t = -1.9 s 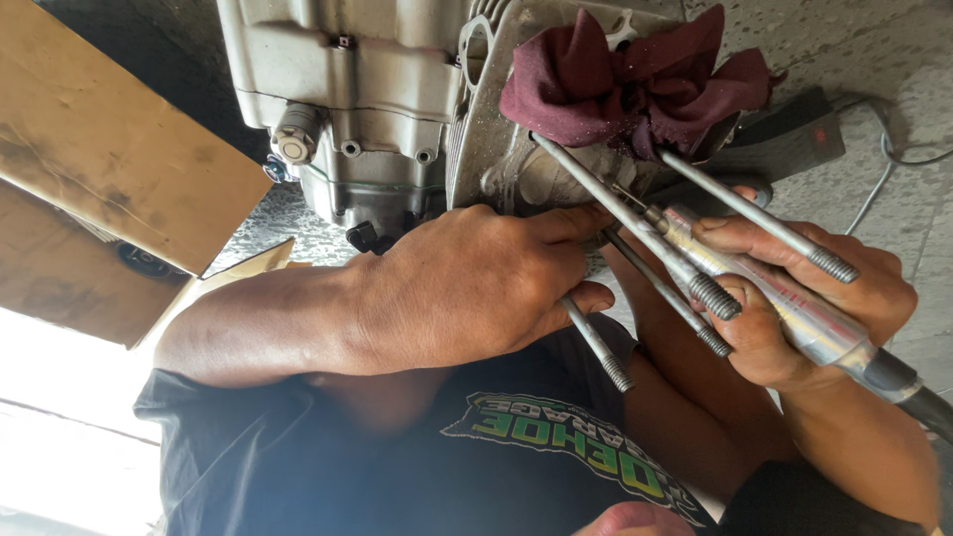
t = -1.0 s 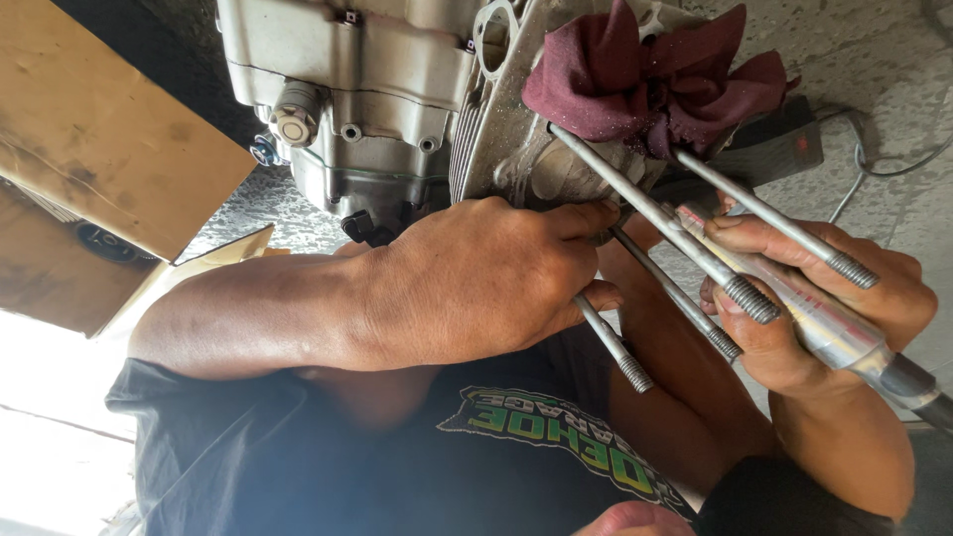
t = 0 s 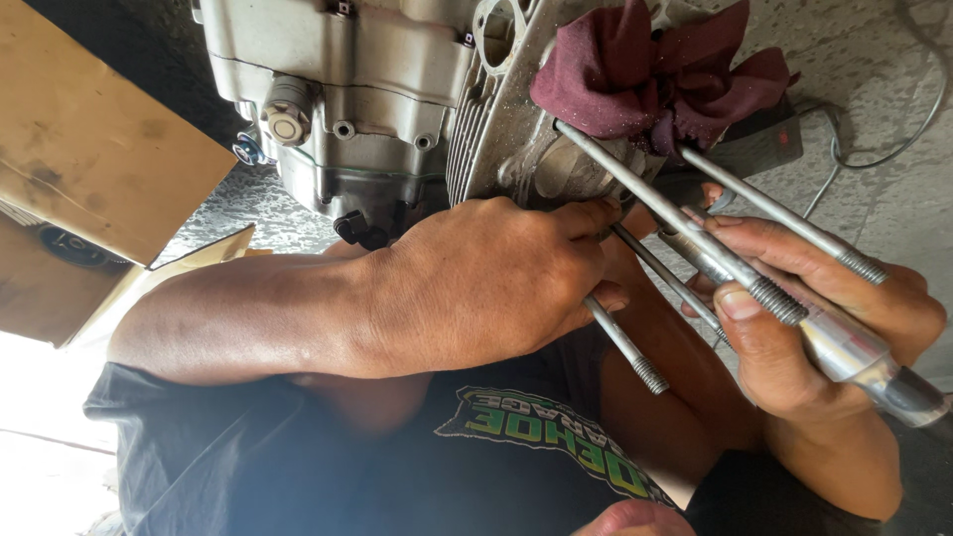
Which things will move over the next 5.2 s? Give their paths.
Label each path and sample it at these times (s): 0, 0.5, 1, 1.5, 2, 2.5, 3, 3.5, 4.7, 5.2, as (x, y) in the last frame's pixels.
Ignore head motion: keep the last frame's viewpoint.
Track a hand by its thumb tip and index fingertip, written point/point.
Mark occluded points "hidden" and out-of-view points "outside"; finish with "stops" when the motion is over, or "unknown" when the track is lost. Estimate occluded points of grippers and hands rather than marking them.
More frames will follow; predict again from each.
silver rotary grinder handpiece: (816, 325) (809, 332) (804, 333) (802, 335) (797, 337) (794, 339) (788, 337) (784, 339) (779, 336) (776, 332)
left hand: (613, 318)/(613, 271) (610, 319)/(612, 268) (609, 322)/(607, 268) (608, 325)/(606, 271) (600, 328)/(603, 276) (605, 323)/(603, 275) (607, 324)/(610, 270) (596, 329)/(541, 289) (595, 333)/(532, 293) (595, 332)/(532, 298)
right hand: (714, 294)/(698, 293) (712, 293)/(696, 288) (707, 287)/(701, 275) (704, 296)/(709, 268) (699, 300)/(691, 298) (700, 286)/(711, 250) (694, 287)/(703, 242) (687, 288)/(694, 245) (689, 299)/(702, 240) (687, 296)/(690, 238)

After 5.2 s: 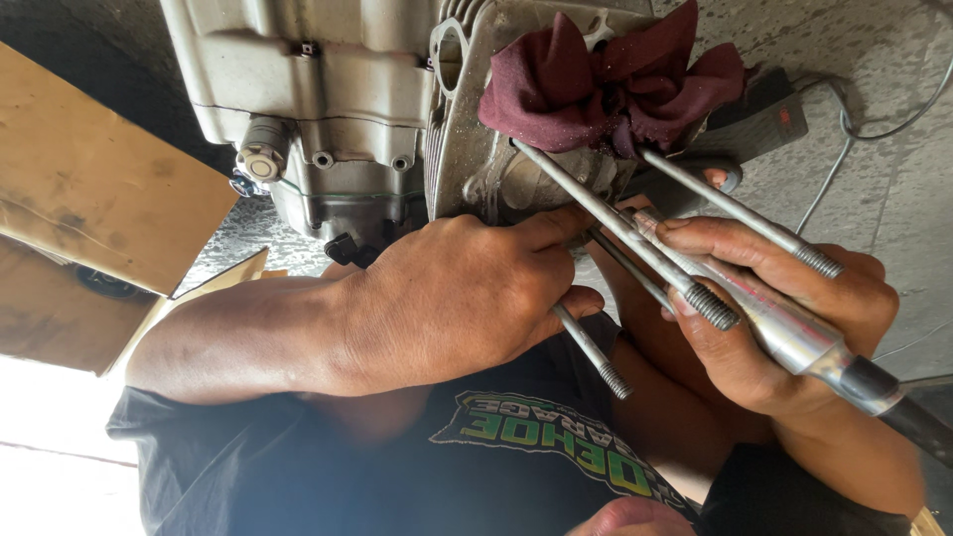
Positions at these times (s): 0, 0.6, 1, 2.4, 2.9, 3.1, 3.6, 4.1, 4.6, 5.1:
right hand: (676, 283)/(678, 225) (669, 283)/(670, 228) (668, 287)/(664, 233) (666, 284)/(662, 231) (664, 285)/(660, 230) (665, 284)/(660, 230) (670, 279)/(666, 228) (673, 284)/(663, 271) (673, 281)/(656, 273) (678, 271)/(688, 223)

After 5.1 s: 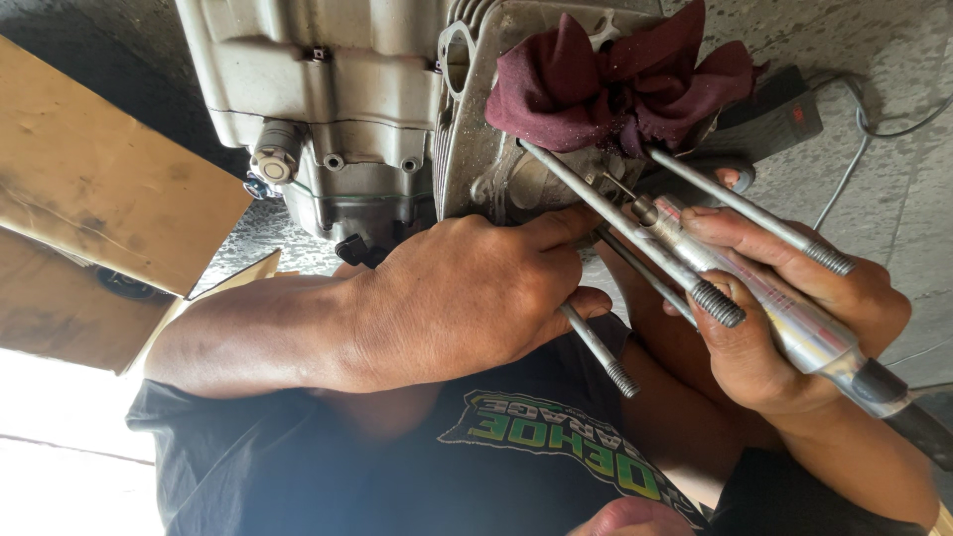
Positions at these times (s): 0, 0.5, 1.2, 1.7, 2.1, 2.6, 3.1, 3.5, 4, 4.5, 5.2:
left hand: (597, 325)/(534, 287) (594, 330)/(522, 294) (593, 327)/(526, 289) (592, 327)/(530, 289) (593, 327)/(532, 291) (594, 326)/(539, 288) (593, 325)/(539, 288) (595, 325)/(539, 290) (598, 326)/(539, 289) (597, 329)/(548, 285) (600, 327)/(556, 280)
right hand: (702, 272)/(712, 224) (695, 288)/(682, 265) (701, 280)/(724, 221) (703, 285)/(717, 224) (701, 283)/(708, 221) (694, 284)/(704, 218) (695, 285)/(704, 218) (696, 282)/(705, 217) stops

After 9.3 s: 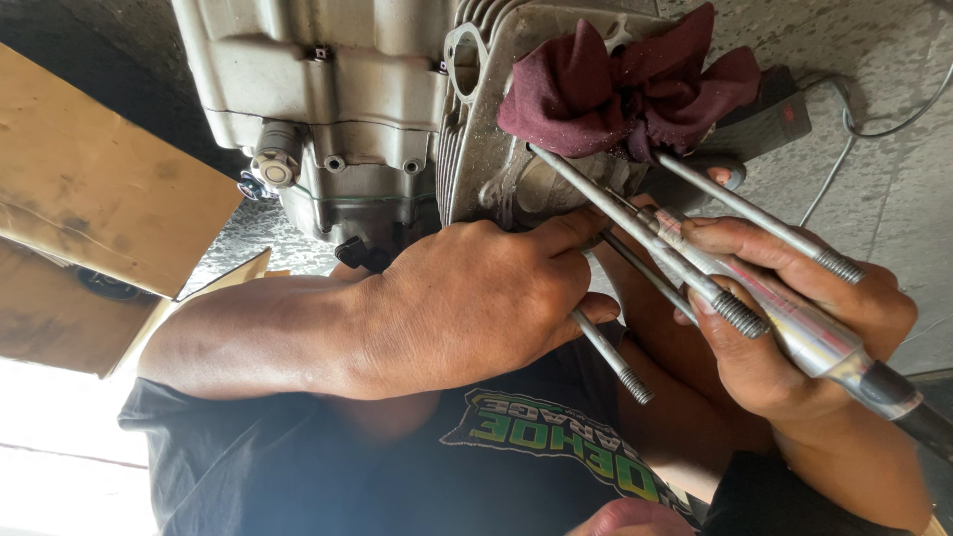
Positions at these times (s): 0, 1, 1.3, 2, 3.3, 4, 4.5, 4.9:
right hand: (703, 282)/(710, 233) (704, 284)/(712, 227) (703, 283)/(710, 226) (704, 289)/(713, 230) (675, 292)/(662, 277) (694, 286)/(699, 243) (677, 289)/(662, 275) (690, 286)/(674, 261)

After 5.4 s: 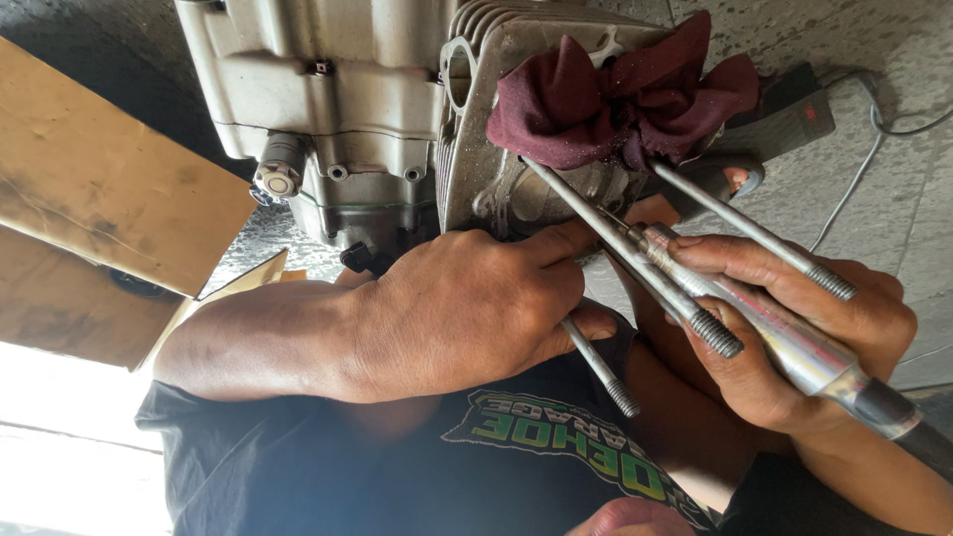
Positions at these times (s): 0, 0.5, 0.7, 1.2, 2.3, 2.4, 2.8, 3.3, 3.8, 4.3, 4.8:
right hand: (682, 292)/(665, 273) (695, 288)/(698, 245) (694, 287)/(698, 245) (690, 285)/(691, 246) (692, 291)/(688, 240) (691, 289)/(687, 238) (693, 288)/(687, 234) (694, 286)/(688, 236) (694, 290)/(690, 238) stops

